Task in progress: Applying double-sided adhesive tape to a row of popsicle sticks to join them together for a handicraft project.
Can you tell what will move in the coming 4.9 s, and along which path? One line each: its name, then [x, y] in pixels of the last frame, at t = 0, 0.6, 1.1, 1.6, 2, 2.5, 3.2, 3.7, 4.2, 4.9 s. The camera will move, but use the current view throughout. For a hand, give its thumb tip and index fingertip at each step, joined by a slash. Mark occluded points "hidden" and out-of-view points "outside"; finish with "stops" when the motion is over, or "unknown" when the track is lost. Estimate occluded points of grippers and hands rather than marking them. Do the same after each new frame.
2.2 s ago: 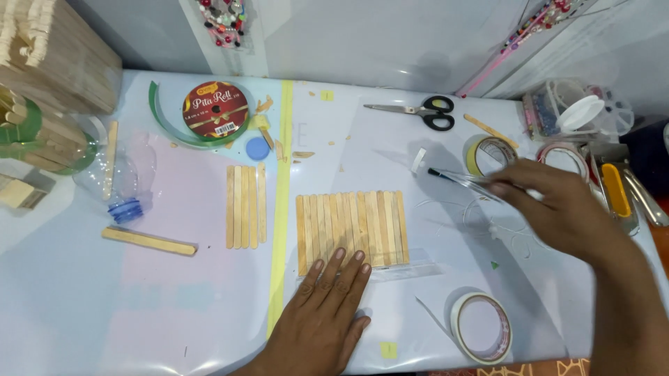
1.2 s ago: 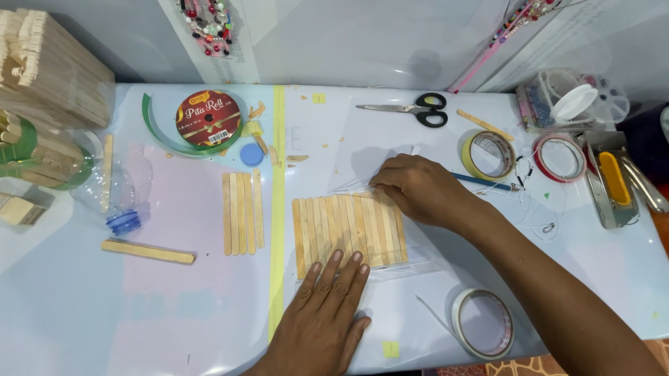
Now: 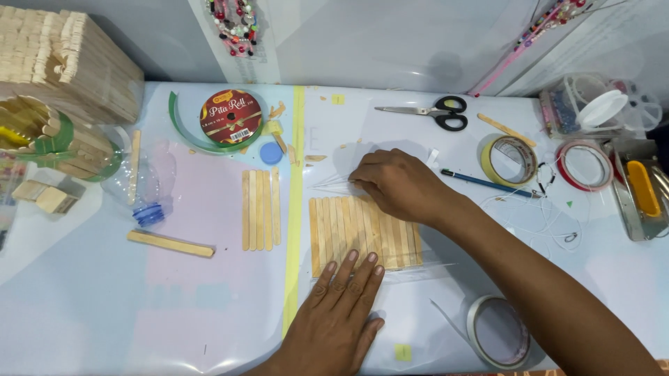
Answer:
right hand: [362, 182]/[354, 181] [356, 188]/[350, 190] [357, 191]/[350, 192] [358, 192]/[350, 194] [358, 193]/[350, 194] [357, 194]/[352, 195] [369, 186]/[362, 189] [368, 191]/[362, 194] [368, 189]/[362, 191] [360, 190]/[352, 192]

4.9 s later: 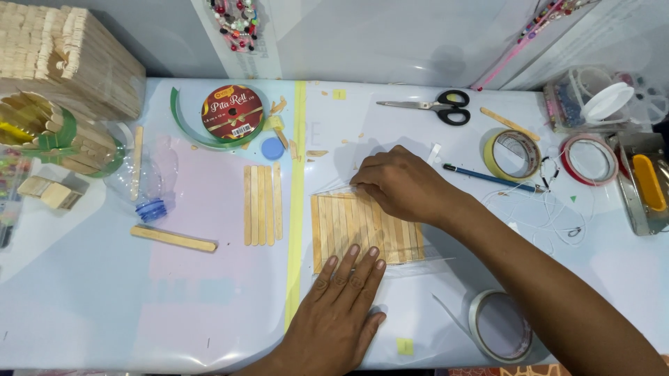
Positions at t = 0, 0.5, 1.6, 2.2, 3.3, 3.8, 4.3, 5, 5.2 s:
clear plastic triangle set square: [339, 188] [338, 188] [512, 224] stops
clear plastic straight ruler: [397, 266] [397, 266] [397, 266] [393, 271] [365, 285] [356, 265] stops
left hand: [386, 311]/[384, 263] [385, 311]/[383, 263] [383, 312]/[381, 263] [385, 313]/[384, 264] [311, 222]/[316, 213] [345, 187]/[363, 164] [376, 180]/[385, 166] [382, 182]/[389, 175] [383, 181]/[391, 173]
right hand: [362, 185]/[354, 187] [362, 183]/[356, 185] [505, 227]/[502, 211] [429, 268]/[423, 262] [434, 273]/[427, 267] [421, 264]/[413, 258] stops

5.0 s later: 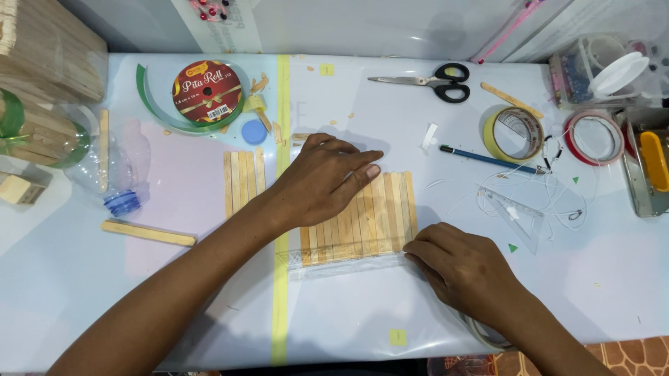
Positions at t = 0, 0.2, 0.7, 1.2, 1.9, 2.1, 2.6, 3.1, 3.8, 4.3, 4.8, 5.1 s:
left hand: [373, 169]/[382, 160] [374, 168]/[383, 158] [385, 168]/[381, 177] [397, 167]/[390, 178] [412, 166]/[394, 184] [416, 167]/[410, 176] [404, 159]/[394, 168] [328, 172]/[336, 149] [293, 302]/[314, 180] [299, 199]/[310, 155] [296, 199]/[310, 161] [293, 198]/[309, 159]

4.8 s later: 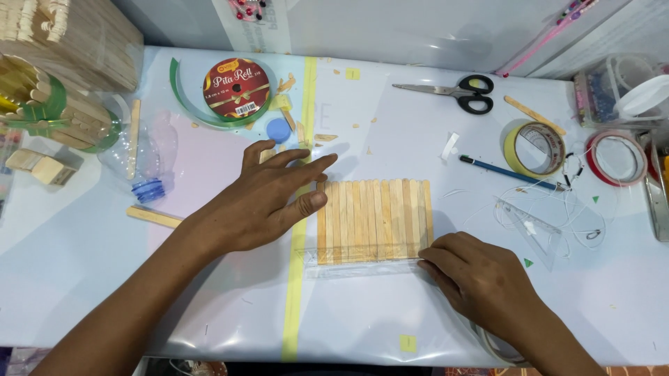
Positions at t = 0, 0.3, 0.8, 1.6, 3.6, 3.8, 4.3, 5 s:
clear plastic straight ruler: [363, 255] [364, 255] [398, 306] [504, 218] [597, 238] [603, 239] stops
white double-sided tape roll: [503, 343] [503, 343] [503, 343] [503, 343] [503, 343] [526, 334] [551, 349] hidden
left hand: [323, 197]/[336, 162] [321, 195]/[336, 159] [305, 227]/[319, 186] [306, 252]/[324, 213] [312, 259]/[306, 193] [304, 244]/[298, 187] [337, 246]/[343, 221] [386, 331]/[387, 309]
right hand: [425, 262]/[424, 255] [426, 263]/[424, 255] [468, 287]/[454, 282] [549, 258]/[548, 254] [574, 301]/[576, 295] outside/[514, 343] [527, 370]/[526, 362] [508, 370]/[505, 364]

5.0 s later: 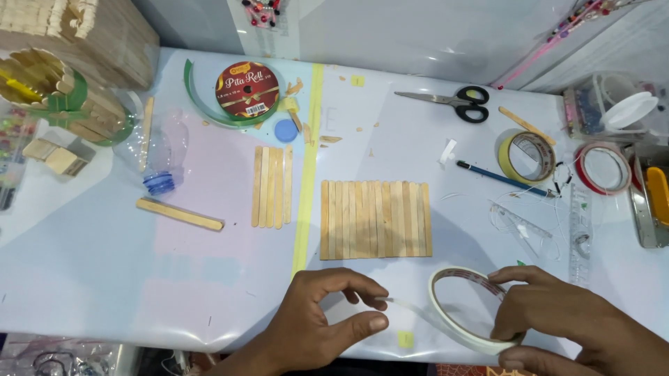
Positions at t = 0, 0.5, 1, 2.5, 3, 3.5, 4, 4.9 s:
white double-sided tape roll: [474, 308] [472, 304] [480, 283] hidden hidden hidden hidden hidden
left hand: [385, 316]/[385, 296] [360, 296]/[370, 289] [353, 265]/[358, 259] [317, 233]/[317, 214] [317, 234]/[317, 212] [315, 233]/[318, 207] [313, 230]/[319, 225] [306, 238]/[324, 245]
right hand: [499, 352]/[496, 349] [482, 333]/[470, 325] [462, 296]/[456, 286] [457, 225]/[458, 233] [455, 221]/[459, 239] [455, 219]/[460, 237] [453, 215]/[456, 230] [455, 219]/[456, 231]

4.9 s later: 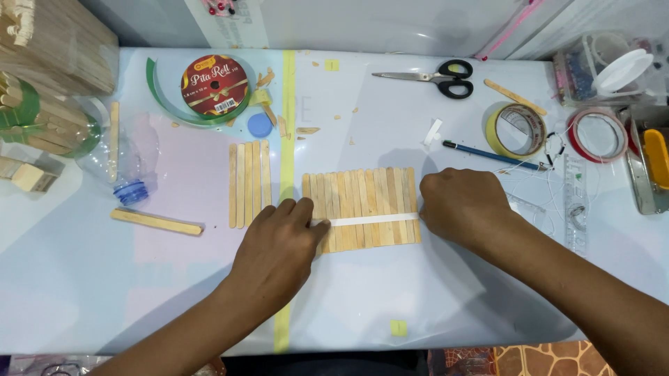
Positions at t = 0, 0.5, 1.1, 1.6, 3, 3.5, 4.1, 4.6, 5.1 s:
left hand: [287, 234]/[307, 240] [264, 249]/[289, 253] [423, 273]/[419, 210] [407, 275]/[386, 216] [399, 282]/[385, 218] [433, 274]/[417, 212] [436, 276]/[415, 210] [437, 277]/[411, 212] [434, 268]/[413, 214]

